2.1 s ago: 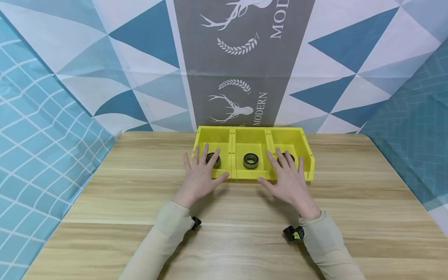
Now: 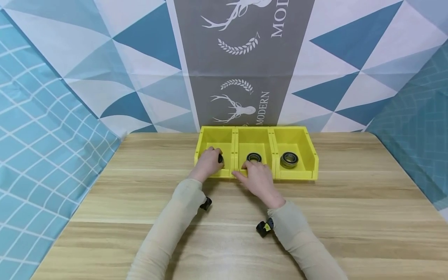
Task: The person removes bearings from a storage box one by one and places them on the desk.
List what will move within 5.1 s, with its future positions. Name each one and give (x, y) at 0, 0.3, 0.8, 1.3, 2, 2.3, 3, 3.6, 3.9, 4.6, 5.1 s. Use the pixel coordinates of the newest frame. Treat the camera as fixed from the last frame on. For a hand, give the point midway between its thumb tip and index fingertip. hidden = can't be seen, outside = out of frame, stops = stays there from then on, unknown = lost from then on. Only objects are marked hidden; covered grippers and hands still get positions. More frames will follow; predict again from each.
black and silver ring bearing: (218, 158) (217, 158) (218, 158) (218, 158) (218, 157) (218, 158) (218, 162) (217, 169) (220, 174) (220, 186) (220, 192)
left hand: (218, 159) (218, 159) (218, 159) (220, 159) (219, 157) (218, 158) (217, 162) (219, 169) (222, 175) (222, 187) (223, 194)

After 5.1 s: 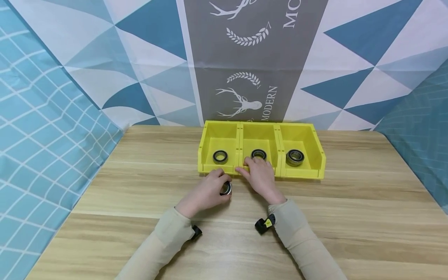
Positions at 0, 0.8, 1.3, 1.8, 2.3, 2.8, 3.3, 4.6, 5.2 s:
left hand: (226, 190) (225, 197) (226, 197) (226, 197) (229, 196) (230, 178) (224, 159) stops

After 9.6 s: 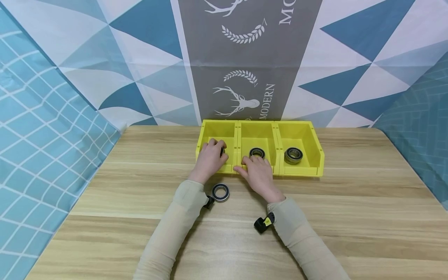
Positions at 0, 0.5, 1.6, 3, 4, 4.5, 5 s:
black and silver ring bearing: (220, 151) (218, 151) (216, 156) (206, 175) (202, 183) (202, 187) (204, 190)
left hand: (221, 151) (220, 149) (220, 155) (208, 177) (203, 187) (203, 194) (204, 196)

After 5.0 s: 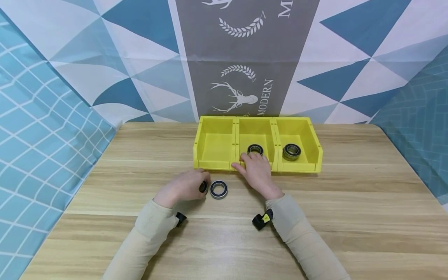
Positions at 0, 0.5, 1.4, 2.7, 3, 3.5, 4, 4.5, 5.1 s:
left hand: (203, 194) (202, 194) (202, 193) (203, 193) (203, 193) (203, 193) (205, 190) (221, 163) (229, 164)

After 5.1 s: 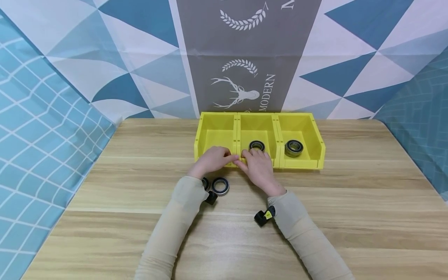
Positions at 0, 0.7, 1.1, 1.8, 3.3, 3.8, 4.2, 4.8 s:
black and silver ring bearing: (257, 146) (257, 146) (256, 146) (256, 146) (256, 146) (256, 148) (258, 150) (254, 165)
right hand: (235, 161) (243, 148) (245, 142) (247, 145) (246, 145) (246, 147) (247, 149) (243, 166)

